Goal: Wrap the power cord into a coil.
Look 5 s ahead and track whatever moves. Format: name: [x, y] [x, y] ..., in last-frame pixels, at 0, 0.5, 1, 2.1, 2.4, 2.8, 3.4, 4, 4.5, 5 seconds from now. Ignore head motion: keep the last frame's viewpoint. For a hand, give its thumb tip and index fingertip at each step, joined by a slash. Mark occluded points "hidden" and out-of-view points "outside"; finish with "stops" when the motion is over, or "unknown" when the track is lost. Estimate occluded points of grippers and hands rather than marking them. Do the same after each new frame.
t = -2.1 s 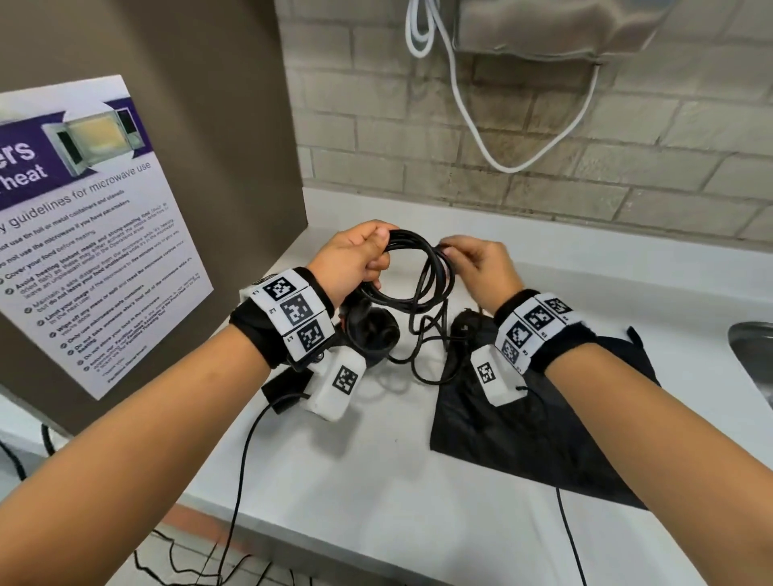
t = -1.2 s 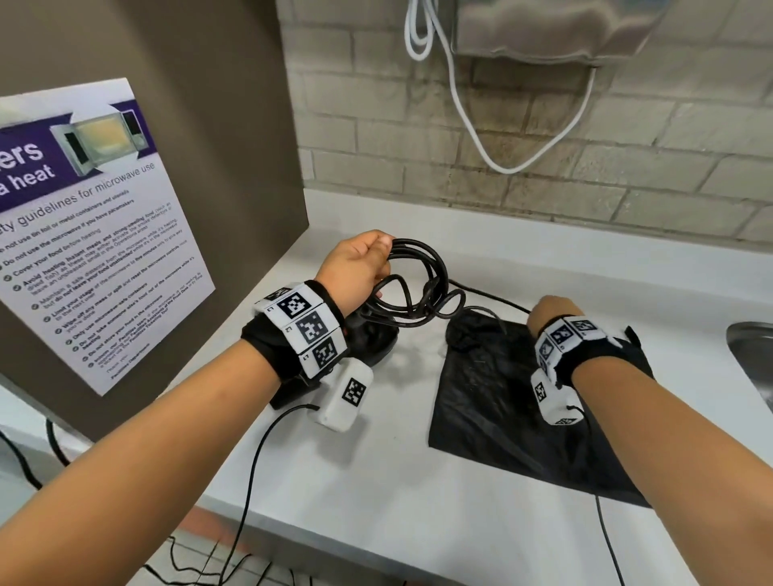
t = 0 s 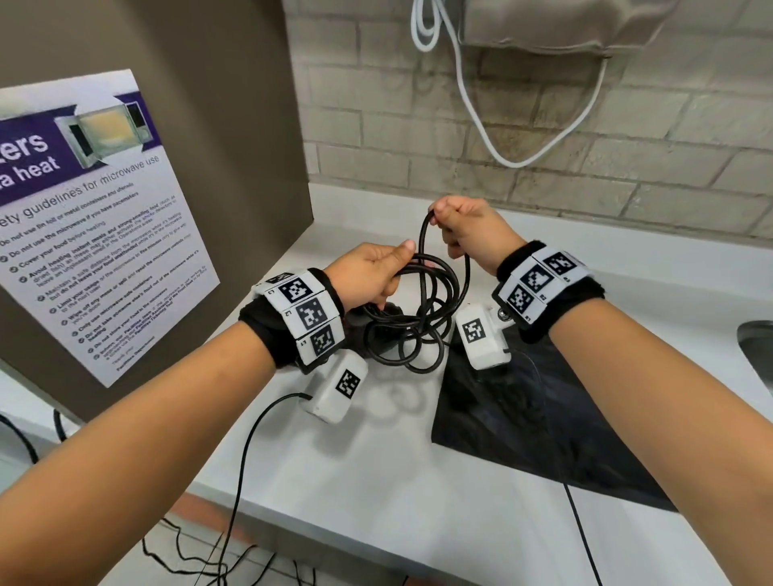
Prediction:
black power cord: [423, 294] [405, 265] [408, 266] [394, 248] [399, 260] [400, 267] [400, 255] [401, 264] [353, 259] [389, 243]
black hair dryer: [372, 331] [364, 326] [365, 329] [363, 326] [367, 336] [368, 346] [375, 349] [366, 349] [323, 359] [366, 349]
left hand: [411, 239]/[406, 278] [386, 216]/[383, 261] [415, 271]/[413, 258] [384, 213]/[390, 231] [389, 216]/[400, 236] [388, 208]/[399, 240] [387, 198]/[396, 223] [393, 210]/[399, 235] [333, 203]/[342, 232] [379, 186]/[381, 213]
right hand: [432, 205]/[433, 225] [506, 250]/[498, 268] [546, 294]/[550, 275] [408, 282]/[394, 279] [450, 246]/[439, 254] [495, 291]/[490, 290] [423, 295]/[402, 272] [483, 262]/[468, 266] [578, 305]/[580, 310] [411, 272]/[382, 252]

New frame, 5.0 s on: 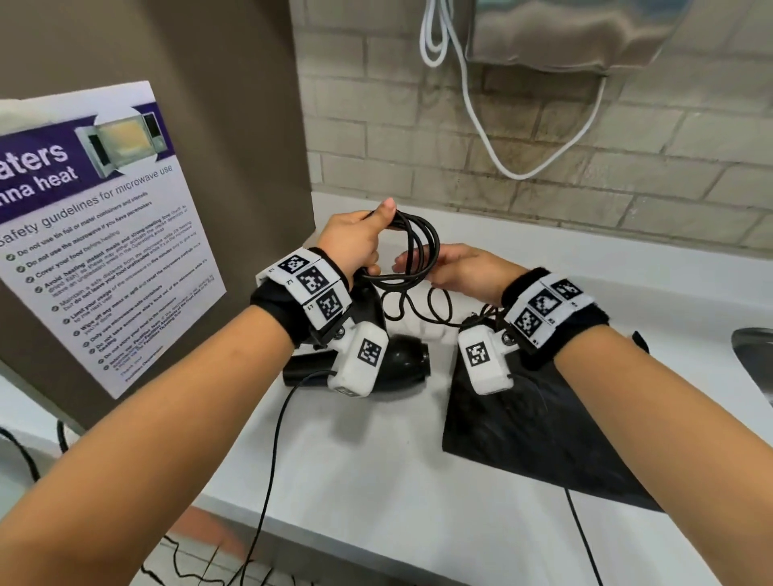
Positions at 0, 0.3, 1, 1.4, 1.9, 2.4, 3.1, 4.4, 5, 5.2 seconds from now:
black power cord: [403, 254] [418, 256] [420, 243] [423, 237] [416, 248] [422, 251] [414, 241] [416, 258] [419, 249] [409, 237]
black hair dryer: [382, 359] [385, 352] [388, 349] [398, 351] [396, 355] [394, 348] [391, 347] [384, 345] [388, 355] [393, 353]
left hand: [395, 198]/[398, 225] [411, 199]/[416, 234] [396, 203]/[411, 225] [401, 215]/[430, 220] [393, 189]/[423, 228] [407, 202]/[422, 226] [410, 198]/[416, 221] [413, 196]/[406, 244] [420, 192]/[414, 230] [399, 177]/[400, 218]
right hand: [423, 282]/[395, 262] [428, 270]/[431, 277] [444, 231]/[433, 248] [448, 229]/[439, 225] [433, 227]/[427, 247] [441, 233]/[432, 234] [430, 239]/[428, 231] [446, 204]/[438, 211] [443, 173]/[436, 177] [413, 223]/[407, 219]

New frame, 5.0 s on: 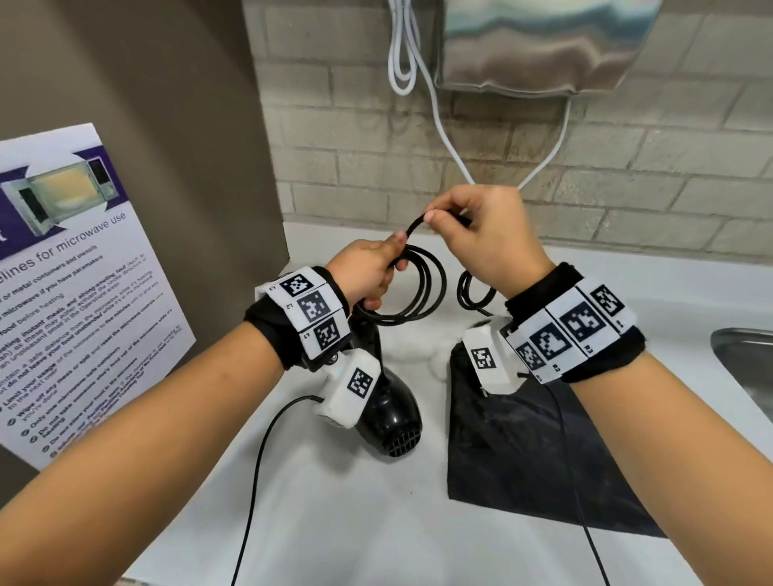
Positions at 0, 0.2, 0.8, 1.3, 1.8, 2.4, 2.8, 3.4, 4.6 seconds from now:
black power cord: [408, 286] [396, 274] [397, 272] [389, 273] [386, 277] [395, 279] [390, 280] [390, 283] [401, 288]
left hand: [404, 226]/[401, 267] [381, 211]/[385, 255] [398, 238]/[389, 246] [387, 233]/[371, 250] [387, 237]/[373, 255] [396, 238]/[380, 257] [395, 239]/[380, 259] [396, 239]/[383, 262] [403, 231]/[406, 265]
right hand: [428, 207]/[421, 211] [400, 260]/[393, 256] [413, 298]/[414, 310] [482, 330]/[455, 317] [527, 332]/[517, 348] [489, 384]/[455, 352] [463, 363]/[452, 362] [467, 358]/[449, 364] [418, 297]/[411, 298]

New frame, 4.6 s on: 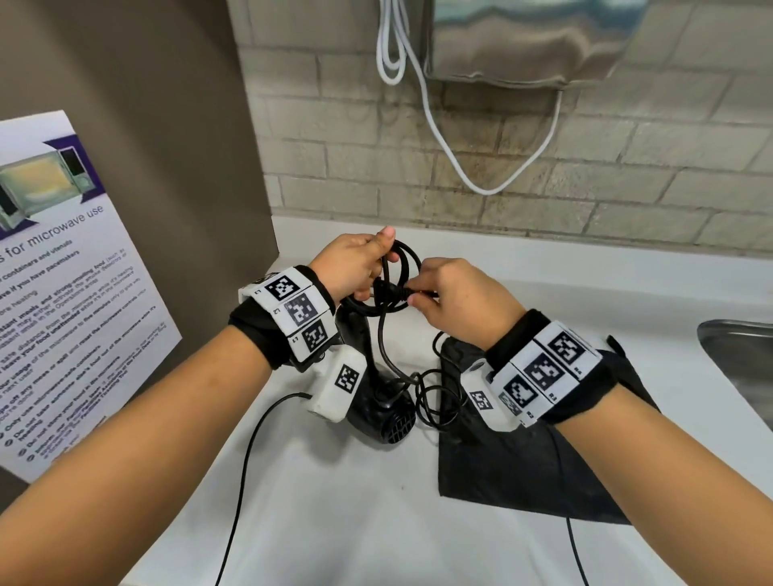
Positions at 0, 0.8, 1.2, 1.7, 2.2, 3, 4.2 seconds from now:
left hand: [393, 225]/[396, 259] [409, 233]/[400, 259] [382, 229]/[370, 258] [400, 232]/[389, 261] [389, 230]/[379, 259] [402, 231]/[406, 261] [401, 236]/[395, 270]
right hand: [408, 292]/[402, 293] [426, 281]/[429, 282] [524, 330]/[525, 334] [402, 301]/[380, 284] [499, 287]/[494, 295] [414, 285]/[401, 241] [415, 322]/[387, 295]

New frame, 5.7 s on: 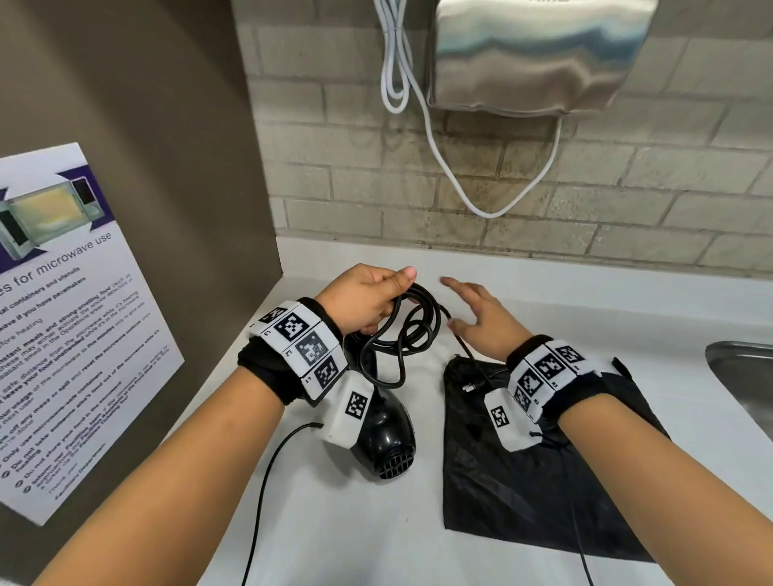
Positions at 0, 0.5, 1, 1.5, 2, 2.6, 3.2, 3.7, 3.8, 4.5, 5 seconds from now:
black power cord: [408, 324] [401, 319] [396, 321] [401, 322] [414, 334] [413, 319] [403, 319] [422, 317] [426, 317] [423, 319] [421, 321]
left hand: [413, 268]/[408, 302] [405, 264]/[388, 298] [401, 287]/[399, 300] [403, 267]/[414, 294] [422, 286]/[410, 308] [414, 263]/[414, 290] [427, 276]/[426, 294] [432, 272]/[425, 294] [435, 272]/[426, 298] [425, 270]/[424, 292] [427, 269]/[433, 288]
right hand: [448, 320]/[438, 280] [445, 289]/[437, 299] [478, 310]/[458, 297] [412, 318]/[404, 321] [426, 255]/[422, 264] [444, 296]/[443, 314] [408, 316]/[403, 312] [518, 364]/[509, 329] [536, 375]/[524, 362] [512, 296]/[507, 300] [433, 312]/[442, 315]

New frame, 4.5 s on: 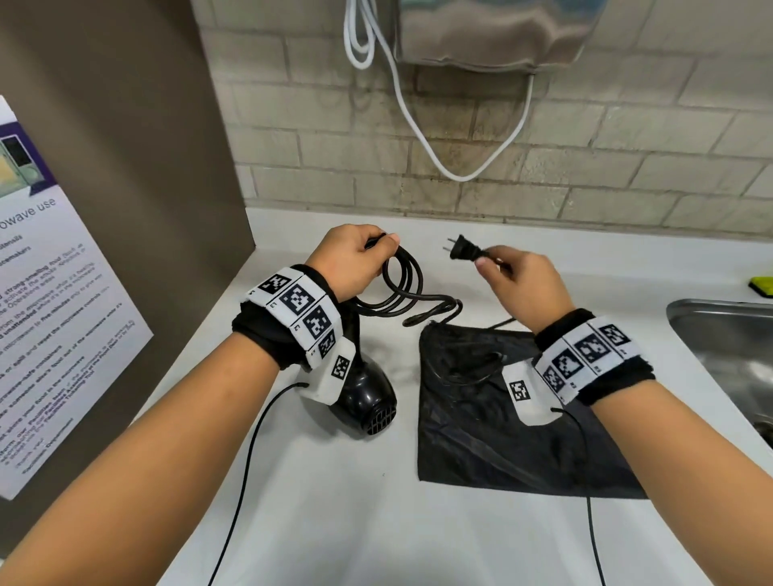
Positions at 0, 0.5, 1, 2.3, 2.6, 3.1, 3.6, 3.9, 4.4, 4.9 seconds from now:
black power cord: [394, 283] [390, 283] [400, 294] [382, 296] [378, 292] [388, 296] [383, 293] [371, 298] stops
left hand: [394, 232]/[393, 254] [395, 231]/[401, 250] [411, 246]/[418, 259] [383, 238]/[386, 262] [367, 236]/[367, 264] [379, 240]/[380, 268] [372, 237]/[375, 265] [362, 242]/[360, 270] [368, 236]/[368, 265] [369, 242]/[364, 272]
right hand: [481, 257]/[476, 261] [401, 274]/[411, 277] [405, 279]/[404, 286] [388, 294]/[368, 294] [474, 272]/[471, 276] [455, 296]/[454, 275] [393, 285]/[395, 299] [495, 301]/[490, 305] [390, 304]/[360, 273] [437, 265]/[425, 275]

